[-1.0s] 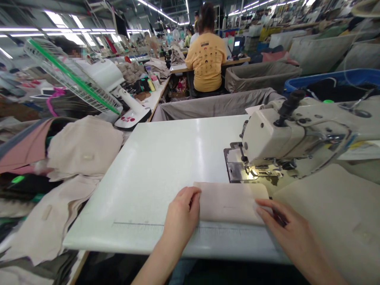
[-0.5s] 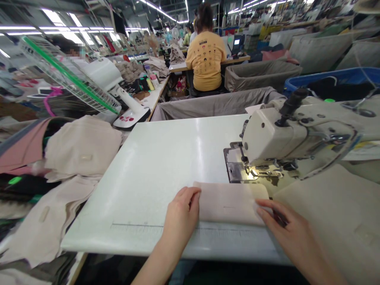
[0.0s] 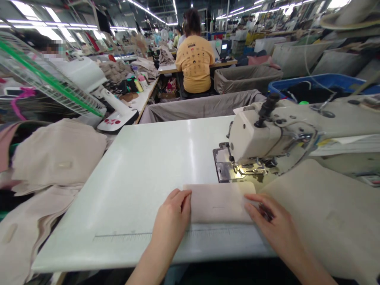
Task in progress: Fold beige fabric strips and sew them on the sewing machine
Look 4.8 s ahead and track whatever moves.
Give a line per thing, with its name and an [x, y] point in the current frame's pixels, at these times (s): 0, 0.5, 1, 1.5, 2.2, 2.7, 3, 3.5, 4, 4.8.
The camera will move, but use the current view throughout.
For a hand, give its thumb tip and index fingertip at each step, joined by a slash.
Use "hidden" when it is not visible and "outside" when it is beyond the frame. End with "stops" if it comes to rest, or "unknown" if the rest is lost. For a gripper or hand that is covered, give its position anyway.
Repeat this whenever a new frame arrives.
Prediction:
beige fabric piece: [218, 203] [217, 202] [217, 201] [217, 202] [217, 202] [219, 181] [226, 175] [227, 173] [226, 171] [223, 153]
small dark thread snips: [265, 211] [264, 208] [263, 206] [263, 207] [260, 207] [248, 204] [242, 205] [244, 203] [241, 198] hidden
left hand: [188, 196]/[193, 195] [190, 195]/[192, 194] [190, 194]/[191, 194] [190, 194]/[192, 195] [192, 195]/[193, 194] [205, 165]/[202, 167] [226, 163]/[224, 156] [228, 161]/[229, 154] [227, 158]/[229, 153] [234, 180]/[236, 181]
right hand: [248, 205]/[246, 200] [250, 201]/[245, 204] [250, 201]/[245, 205] [251, 202]/[246, 206] [249, 200]/[244, 200] [246, 203]/[242, 200] [241, 203]/[237, 198] [240, 201]/[239, 198] [240, 196]/[238, 195] [239, 186]/[234, 179]

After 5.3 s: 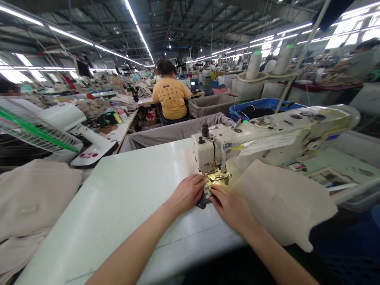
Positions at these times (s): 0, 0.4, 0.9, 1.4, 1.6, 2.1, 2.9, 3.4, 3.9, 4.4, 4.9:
beige fabric piece: [194, 168] [193, 165] [183, 198] [183, 203] [183, 197] [178, 182] [178, 182] [178, 199] [189, 206] [183, 208] [184, 199]
left hand: [203, 188]/[210, 183] [201, 188]/[207, 181] [212, 213]/[212, 202] [213, 215]/[216, 204] [211, 208]/[214, 200] [206, 188]/[207, 185] [205, 189]/[208, 180] [197, 207]/[206, 201] [172, 196]/[167, 197] [196, 206]/[201, 199] [208, 197]/[213, 189]
right hand: [214, 198]/[209, 192] [214, 197]/[209, 192] [218, 202]/[213, 195] [218, 210]/[214, 203] [216, 202]/[213, 199] [212, 194]/[210, 189] [215, 197]/[213, 193] [222, 197]/[217, 192] [232, 215]/[214, 207] [231, 222]/[215, 221] [229, 210]/[213, 205]

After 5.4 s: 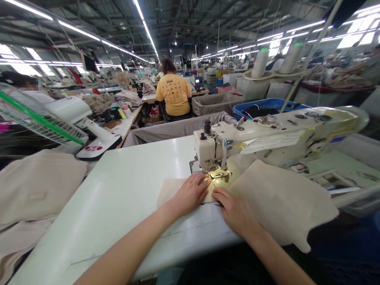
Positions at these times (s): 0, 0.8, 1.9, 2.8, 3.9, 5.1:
beige fabric piece: [183, 191] [184, 186] [180, 173] [208, 219] [204, 183] [189, 180]
left hand: [207, 190]/[212, 183] [209, 203]/[213, 196] [203, 183]/[207, 178] [207, 207]/[212, 200] [207, 201]/[210, 189] [194, 205]/[197, 196]
right hand: [224, 202]/[212, 199] [225, 204]/[211, 194] [221, 197]/[210, 188] [222, 212]/[213, 207] [224, 198]/[218, 194] [224, 199]/[219, 194]

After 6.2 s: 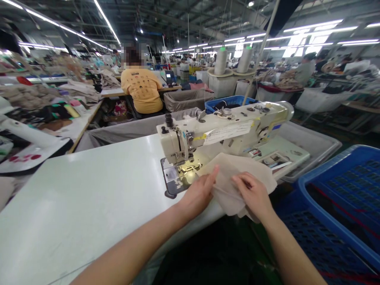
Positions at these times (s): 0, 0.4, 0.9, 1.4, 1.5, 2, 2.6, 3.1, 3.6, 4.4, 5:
beige fabric piece: [230, 186] [203, 201] [165, 200] [163, 201] [165, 201] [166, 206] [169, 208] [168, 208] [166, 207] stops
small dark thread snips: hidden hidden [200, 205] [201, 197] [199, 197] [198, 200] [200, 201] [198, 201] [199, 198] [197, 196] [197, 195]
left hand: [207, 190]/[221, 170] [177, 221]/[188, 209] [141, 212]/[151, 209] [139, 208]/[143, 217] [139, 208]/[142, 218] [132, 215]/[125, 199] [135, 219]/[144, 212] [135, 218]/[143, 212] [134, 214]/[143, 212] stops
right hand: [234, 178]/[233, 184] [243, 172]/[241, 174] [193, 208]/[188, 208] [188, 195]/[196, 193] [188, 198]/[190, 198] [187, 201]/[185, 200] [188, 203]/[188, 200] [187, 202]/[187, 200] [188, 197]/[187, 195] [189, 196]/[186, 199] [188, 194]/[187, 199]

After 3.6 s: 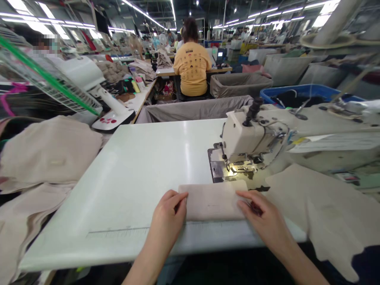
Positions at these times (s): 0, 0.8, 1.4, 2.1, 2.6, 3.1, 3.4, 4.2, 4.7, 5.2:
beige fabric piece: [213, 201] [212, 200] [211, 201] [215, 199] [220, 173] [221, 171] [216, 183] [213, 198] stops
small dark thread snips: [254, 207] [252, 204] [253, 204] [242, 203] [235, 202] [236, 201] [244, 207] [258, 209] [246, 196] [248, 198]
left hand: [185, 198]/[191, 197] [187, 196]/[189, 197] [187, 196]/[189, 198] [186, 193]/[190, 191] [218, 164]/[219, 154] [221, 163]/[221, 153] [211, 171]/[209, 160] [202, 202]/[193, 191] [200, 205]/[197, 190] [200, 206]/[199, 191]
right hand: [240, 201]/[236, 196] [242, 200]/[236, 201] [242, 198]/[237, 201] [246, 203]/[240, 202] [234, 200]/[232, 196] [234, 199]/[233, 196] [242, 205]/[236, 201] [242, 200]/[237, 196] [234, 192]/[230, 189] [235, 194]/[230, 193]

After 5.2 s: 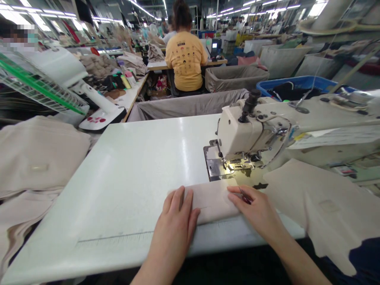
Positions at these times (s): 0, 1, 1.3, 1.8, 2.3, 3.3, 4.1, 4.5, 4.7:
beige fabric piece: [207, 201] [207, 201] [209, 197] [215, 170] [217, 171] [213, 153] [210, 146] [196, 182] [196, 192]
small dark thread snips: [245, 197] [243, 196] [237, 201] [229, 200] [232, 199] hidden hidden [243, 197] hidden
left hand: [196, 209]/[194, 193] [196, 208]/[194, 192] [193, 199]/[192, 186] [215, 165]/[217, 155] [217, 163]/[218, 155] [224, 187]/[224, 186] [219, 172]/[224, 166] [225, 204]/[228, 191] [230, 212]/[235, 201]
right hand: [231, 194]/[227, 193] [232, 191]/[230, 196] [236, 195]/[230, 191] [228, 199]/[225, 195] [230, 196]/[228, 195] [231, 188]/[225, 183] [229, 185]/[225, 177] [239, 192]/[230, 186] [240, 203]/[231, 196]

